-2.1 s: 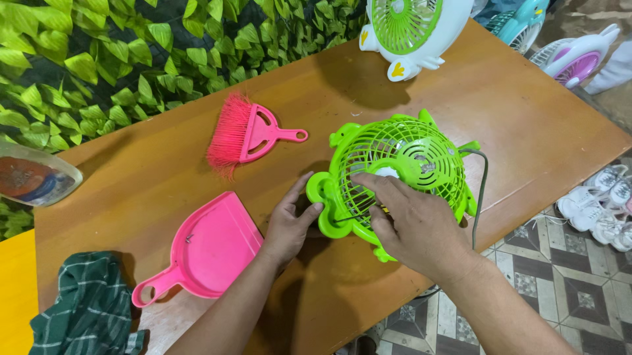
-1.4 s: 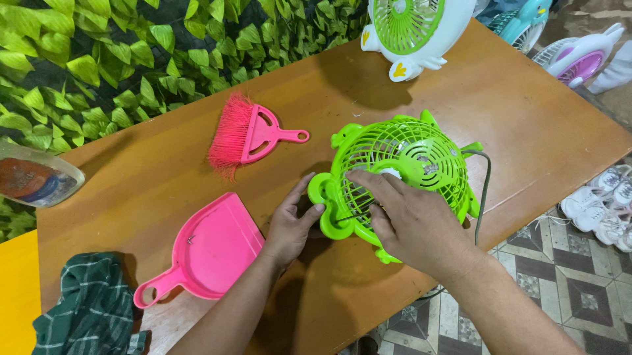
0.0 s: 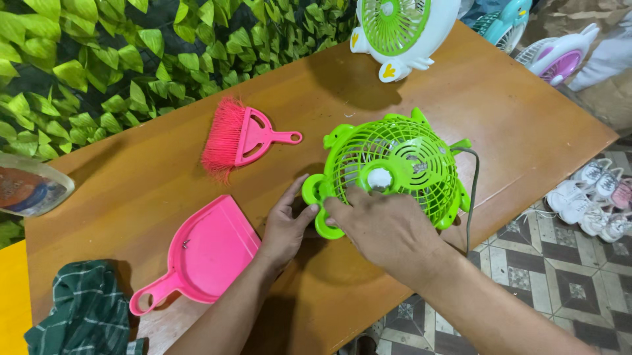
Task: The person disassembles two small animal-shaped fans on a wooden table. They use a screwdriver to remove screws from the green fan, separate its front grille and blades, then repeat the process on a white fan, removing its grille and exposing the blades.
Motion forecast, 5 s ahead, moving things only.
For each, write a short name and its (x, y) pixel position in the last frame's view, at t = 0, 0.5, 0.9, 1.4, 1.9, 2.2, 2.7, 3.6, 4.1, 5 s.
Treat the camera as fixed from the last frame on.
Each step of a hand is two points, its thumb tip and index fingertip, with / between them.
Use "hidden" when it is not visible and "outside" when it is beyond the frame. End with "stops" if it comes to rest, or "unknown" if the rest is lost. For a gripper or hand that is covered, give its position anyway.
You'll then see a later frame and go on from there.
green frog-shaped fan: (389, 176) (383, 169) (384, 173) (407, 182) (390, 173) (382, 168) (384, 169) (410, 176) stops
small metal screw: (186, 243) (186, 243) (186, 243) (186, 243) (186, 243) (186, 243) (186, 243) hidden hidden (335, 276)
left hand: (319, 204)/(311, 173) (312, 201)/(305, 171) (310, 204)/(302, 173) (307, 212)/(299, 183) (310, 205)/(300, 174) (308, 199)/(301, 169) (308, 202)/(300, 172) (184, 253)/(181, 257) (182, 252)/(177, 252) (319, 277)/(323, 270)
right hand: (347, 219)/(340, 204) (331, 227)/(354, 207) (344, 228)/(371, 216) (347, 234)/(348, 221) (334, 213)/(356, 209) (325, 218)/(349, 210) (318, 219)/(336, 204) (285, 264)/(272, 247) (276, 261)/(268, 241) (343, 280)/(344, 269)

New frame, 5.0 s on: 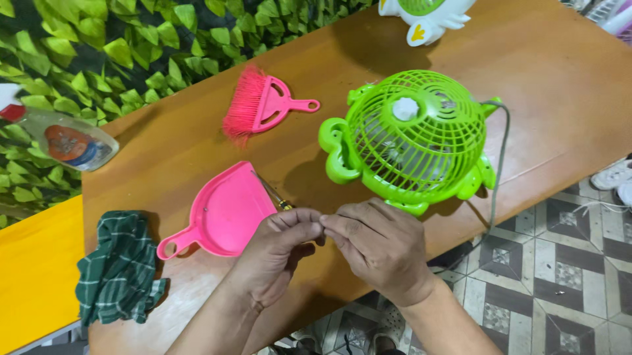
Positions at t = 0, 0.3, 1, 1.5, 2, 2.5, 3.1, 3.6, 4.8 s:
small metal screw: (322, 223) (377, 235) hidden hidden hidden hidden hidden hidden hidden
small metal screw: (205, 209) (205, 209) (205, 209) (205, 209) (205, 209) (205, 209) (205, 209) (205, 209) (237, 187)
left hand: (316, 228)/(320, 223) (365, 237)/(368, 239) (379, 206)/(382, 196) (379, 208)/(380, 198) (378, 206)/(378, 196) (368, 204)/(368, 193) (369, 205)/(369, 194) (319, 196)/(321, 187) (228, 190)/(239, 195)
right hand: (329, 227)/(328, 215) (382, 241)/(389, 231) (406, 208)/(407, 203) (409, 209)/(406, 205) (415, 205)/(415, 196) (465, 193)/(460, 192) (473, 191)/(469, 186) (382, 207)/(381, 201) (235, 190)/(238, 186)

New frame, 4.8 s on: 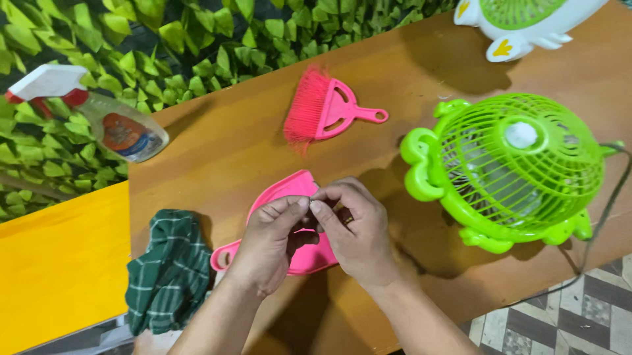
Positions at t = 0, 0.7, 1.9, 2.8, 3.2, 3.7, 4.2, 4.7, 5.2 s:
green frog-shaped fan: (513, 168) (506, 174) (514, 174) (510, 177) (510, 177) (491, 172) (495, 169) (491, 170) (488, 170)
yellow and black screwdriver: (350, 213) (350, 213) (350, 213) (358, 229) (371, 215) (511, 256) hidden hidden hidden
left hand: (301, 202)/(311, 209) (567, 167)/(523, 116) (541, 156)/(526, 118) (288, 206)/(291, 200) (329, 228)/(328, 216) (429, 210)/(432, 212) (434, 210)/(435, 207) (430, 212)/(436, 211) (431, 211)/(436, 214)
right hand: (315, 206)/(317, 201) (602, 134)/(595, 133) (573, 172)/(569, 161) (385, 250)/(379, 224) (394, 229)/(383, 216) (539, 278)/(541, 268) (516, 283)/(525, 266) (510, 293)/(499, 243) (508, 282)/(500, 241)

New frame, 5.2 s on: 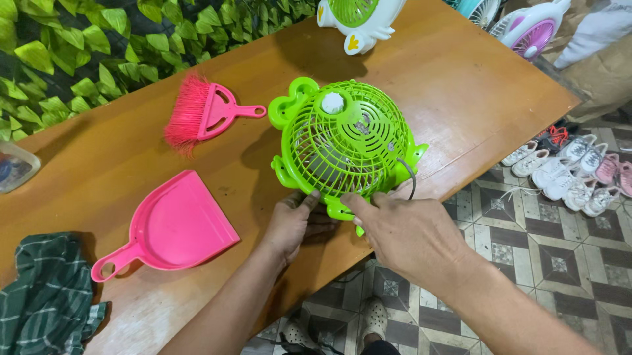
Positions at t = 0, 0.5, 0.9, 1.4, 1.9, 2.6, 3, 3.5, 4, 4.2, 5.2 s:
green frog-shaped fan: (346, 146) (341, 146) (340, 147) (338, 147) (339, 147) (339, 145) (340, 144) (340, 145) (342, 144) (341, 143) (399, 136)
yellow and black screwdriver: hidden (353, 214) (358, 213) (362, 209) (368, 208) (361, 208) (363, 206) (370, 203) (369, 205) (375, 205) (465, 105)
left hand: (316, 193)/(324, 195) (316, 193)/(323, 196) (318, 194)/(324, 198) (317, 195)/(322, 196) (317, 195)/(322, 197) (316, 196)/(322, 197) (314, 195)/(322, 197) (314, 195)/(320, 199) (313, 195)/(320, 198) (312, 195)/(319, 199) (403, 134)/(373, 90)
right hand: (367, 231)/(354, 199) (367, 232)/(377, 218) (363, 230)/(384, 214) (364, 221)/(373, 199) (372, 218)/(399, 208) (365, 214)/(391, 205) (359, 219)/(378, 201) (366, 212)/(381, 194) (364, 214)/(384, 204) (363, 210)/(390, 206) (461, 107)/(465, 98)

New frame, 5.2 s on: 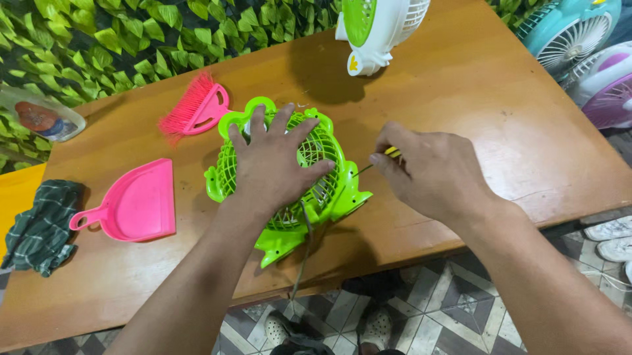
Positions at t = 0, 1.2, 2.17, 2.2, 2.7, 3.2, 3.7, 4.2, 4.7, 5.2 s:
green frog-shaped fan: (281, 176) (289, 181) (295, 175) (295, 175) (294, 174) (294, 173) (293, 173) (297, 172) (290, 174) (279, 176)
yellow and black screwdriver: (383, 157) (360, 170) hidden hidden hidden hidden (363, 165) (363, 166) (360, 166) (356, 163)
right hand: (376, 157)/(386, 149) (363, 164)/(346, 147) (367, 161)/(327, 129) (366, 161)/(328, 129) (370, 156)/(352, 148) (368, 162)/(338, 142) (366, 153)/(346, 137) (369, 164)/(338, 134) (358, 152)/(334, 122) (353, 151)/(334, 112)

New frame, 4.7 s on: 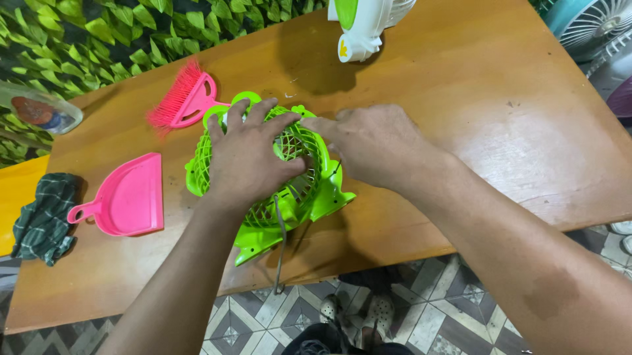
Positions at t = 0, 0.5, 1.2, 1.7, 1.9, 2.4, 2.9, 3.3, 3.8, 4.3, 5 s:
green frog-shaped fan: (263, 174) (254, 175) (264, 173) (272, 178) (262, 189) (245, 204) (234, 211) (216, 172) (104, 139) (112, 171) (128, 240)
yellow and black screwdriver: (339, 165) (336, 161) (407, 132) (393, 151) (393, 151) (393, 151) (393, 151) (393, 151) (393, 151) hidden hidden
left hand: (303, 169)/(294, 115) (296, 168)/(288, 118) (307, 167)/(292, 115) (249, 151)/(229, 127) (202, 159)/(180, 149) (165, 184)/(179, 181) (165, 216)/(174, 211) (133, 204)/(159, 190) (97, 193)/(123, 171) (37, 170)/(64, 163) (28, 205)/(36, 191)
right hand: (331, 152)/(305, 120) (327, 151)/(307, 108) (403, 128)/(400, 108) (329, 163)/(336, 138) (321, 160)/(316, 142) (292, 136)/(297, 103) (254, 129)/(267, 85) (342, 185)/(325, 172) (267, 300)/(254, 289) (294, 144)/(328, 149) (186, 135)/(205, 126)

